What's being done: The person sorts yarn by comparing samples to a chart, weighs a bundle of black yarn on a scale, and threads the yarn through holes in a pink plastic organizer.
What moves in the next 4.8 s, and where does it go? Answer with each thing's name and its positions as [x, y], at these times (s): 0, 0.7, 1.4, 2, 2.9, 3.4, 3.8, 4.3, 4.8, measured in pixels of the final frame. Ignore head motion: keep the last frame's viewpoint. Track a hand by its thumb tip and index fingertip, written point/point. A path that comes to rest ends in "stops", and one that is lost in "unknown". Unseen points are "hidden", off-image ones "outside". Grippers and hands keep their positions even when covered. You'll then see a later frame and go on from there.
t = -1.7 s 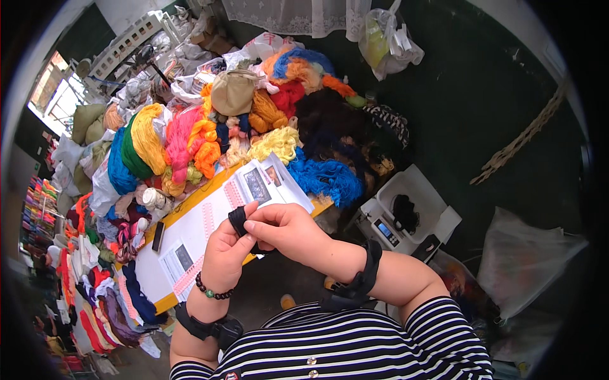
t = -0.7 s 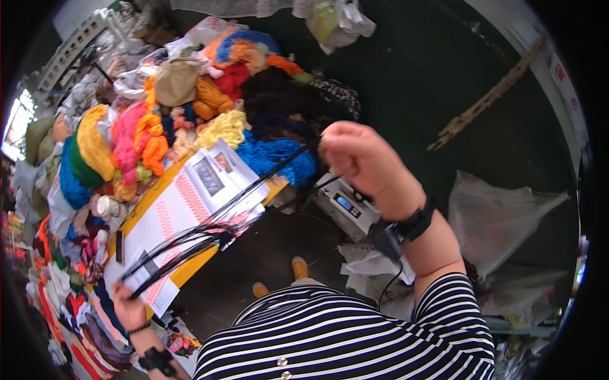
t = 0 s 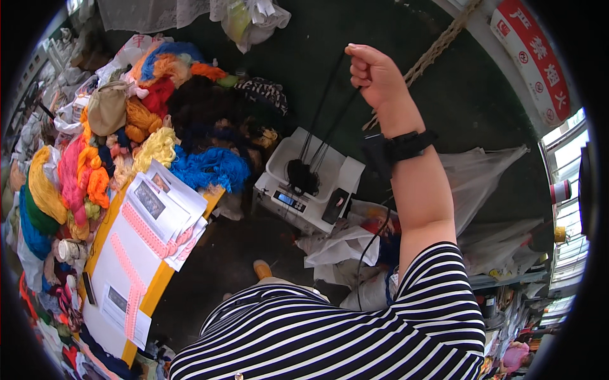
thin black yarn bundle: hidden hidden [180, 359] [184, 344] [167, 343] [170, 348] [170, 355] [172, 352] [158, 351]
left hand: [117, 341]/[116, 336] [126, 354]/[125, 349] [127, 357]/[128, 352] [129, 361]/[131, 357] [136, 371]/[137, 365] [135, 374]/[135, 368] outside/[139, 379] outside/[141, 379] [121, 372]/[120, 361]
right hand: [352, 47]/[350, 52] [379, 31]/[373, 32] [311, 182]/[313, 179] [315, 183]/[316, 180] [305, 199]/[307, 188] [302, 208]/[304, 195] [298, 209]/[299, 196] [295, 204]/[298, 198] [297, 133]/[299, 140]

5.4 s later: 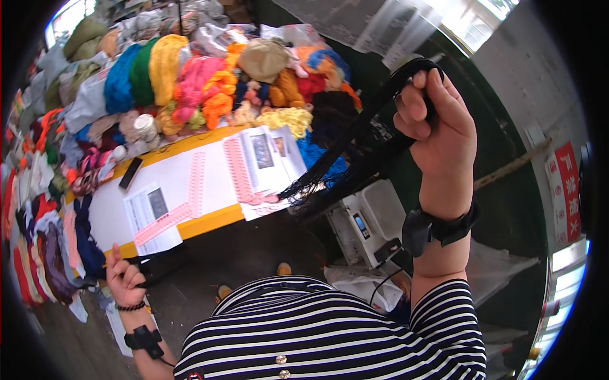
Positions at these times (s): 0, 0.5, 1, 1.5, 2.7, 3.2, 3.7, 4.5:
thick black yarn bundle: [366, 128] [155, 246] [141, 250] [207, 210] [155, 222] [139, 232] [131, 242] [139, 241]
thin black yarn bundle: [147, 271] [146, 252] [141, 261] [143, 271] [127, 258] [128, 254] [126, 249] [134, 258]
pink plastic yarn organizer with holes: [162, 224] [162, 224] [162, 224] [162, 224] [156, 229] [150, 224] [132, 221] [132, 221]
left hand: [109, 255]/[116, 241] [144, 235]/[160, 241] [150, 256]/[160, 256] [140, 255]/[145, 252] [131, 250]/[134, 250] [135, 244]/[134, 246] [127, 242]/[134, 240] [144, 252]/[142, 248]
right hand: [427, 78]/[415, 89] [161, 254]/[156, 246] [142, 243]/[141, 250] [198, 181]/[200, 180] [162, 235]/[159, 221] [141, 234]/[142, 232] [132, 239]/[132, 239] [129, 224]/[130, 230]

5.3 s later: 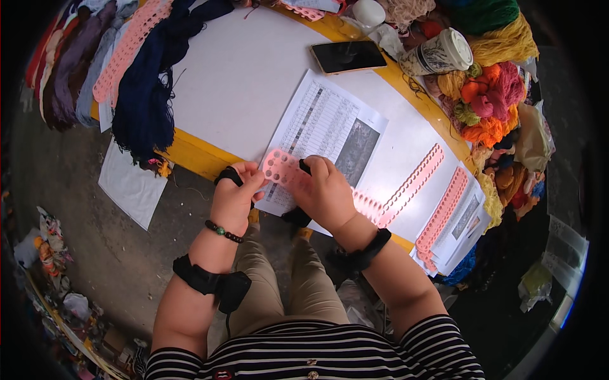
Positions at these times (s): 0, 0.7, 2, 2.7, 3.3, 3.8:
thick black yarn bundle: [300, 195] [237, 189] [262, 200] [261, 199] [259, 195] [256, 196]
thin black yarn bundle: [228, 176] [203, 193] [212, 185] stops
pink plastic yarn organizer with holes: [322, 187] [286, 190] [282, 210] [280, 206] [281, 209] [280, 214]
left hand: [258, 174]/[256, 168] [228, 188]/[223, 177] [243, 184]/[232, 169] [240, 185]/[230, 170] [241, 189]/[233, 173] [239, 194]/[231, 180]
right hand: [295, 185]/[307, 163] [238, 183]/[245, 186] [243, 185]/[254, 164] [246, 190]/[255, 165] [247, 187]/[255, 166] [250, 206]/[255, 168]

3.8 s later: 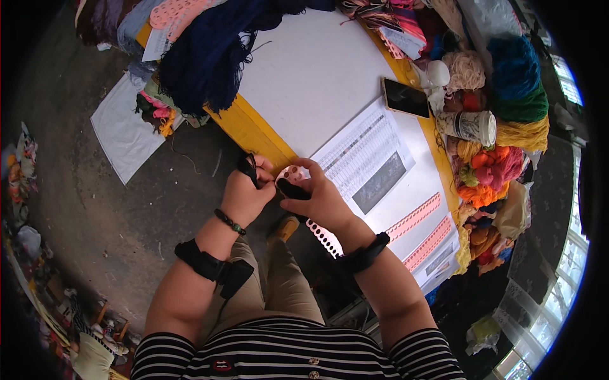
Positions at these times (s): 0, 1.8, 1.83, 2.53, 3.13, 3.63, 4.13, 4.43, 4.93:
thick black yarn bundle: [293, 191] [390, 347] [391, 349] [391, 319] [385, 343] [364, 312] [306, 243] [287, 184] [286, 177]
thin black yarn bundle: [248, 168] [350, 343] [349, 344] [154, 340] [204, 373] [181, 307] [199, 221] [212, 180] [213, 171]
pink plastic yarn organizer with holes: [312, 215] [434, 330] [435, 332] [448, 298] [439, 303] [408, 284] [385, 269] [375, 194] [359, 185]
left hand: [274, 184]/[270, 167] [408, 346]/[402, 319] [407, 346]/[401, 320] [194, 353]/[225, 281] outside/[329, 283] [262, 332]/[281, 245] [251, 230]/[245, 197] [242, 176]/[238, 159] [239, 168]/[238, 153]
right hand: [287, 199]/[298, 164] [453, 310]/[435, 298] [456, 315]/[437, 303] [459, 290]/[454, 281] [444, 297]/[448, 289] unknown

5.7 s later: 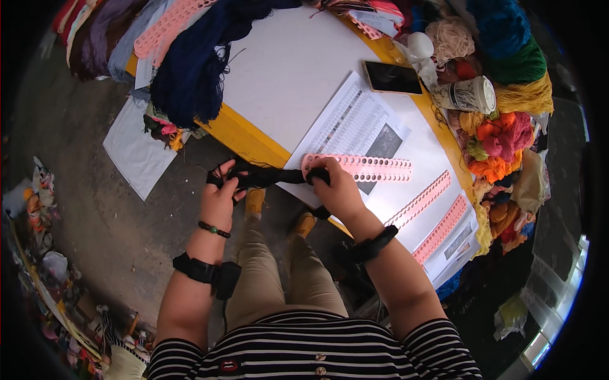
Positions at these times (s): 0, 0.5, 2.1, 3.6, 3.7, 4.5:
thick black yarn bundle: [284, 177] [282, 176] [288, 177] [321, 213] [321, 215] [308, 226]
thin black yarn bundle: [215, 179] [216, 177] [226, 175] [282, 200] [282, 202] [269, 219]
pink plastic yarn organizer with holes: [357, 168] [356, 168] [357, 168] [368, 181] [366, 180] [376, 189]
left hand: [234, 178]/[233, 161] [239, 180]/[234, 165] [232, 179]/[247, 151] [314, 220]/[316, 186] [306, 212]/[313, 184] [284, 241]/[304, 181]
right hand: [317, 180]/[318, 166] [318, 181]/[317, 168] [318, 180]/[317, 167] [322, 248]/[318, 228] [323, 237]/[319, 223] [321, 231]/[321, 209]

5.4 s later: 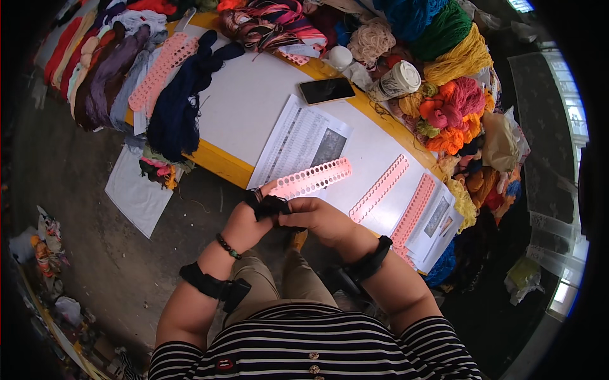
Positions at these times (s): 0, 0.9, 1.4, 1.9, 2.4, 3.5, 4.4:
thick black yarn bundle: [272, 206] [231, 227] [140, 322] [113, 288] [185, 188] outside [284, 306]
thin black yarn bundle: [252, 199] [162, 237] [127, 368] [125, 351] [139, 290] outside [217, 297]
pink plastic yarn organizer with holes: [306, 180] [313, 206] [431, 283] [477, 326] [507, 300] outside [413, 316]
left hand: [271, 217]/[277, 181] [218, 257]/[209, 181] unknown
right hand: [283, 223]/[275, 219] [304, 205]/[300, 199] [441, 290]/[438, 274] [488, 327]/[487, 311] [513, 302]/[506, 295] outside/[480, 360] [437, 313]/[433, 297]

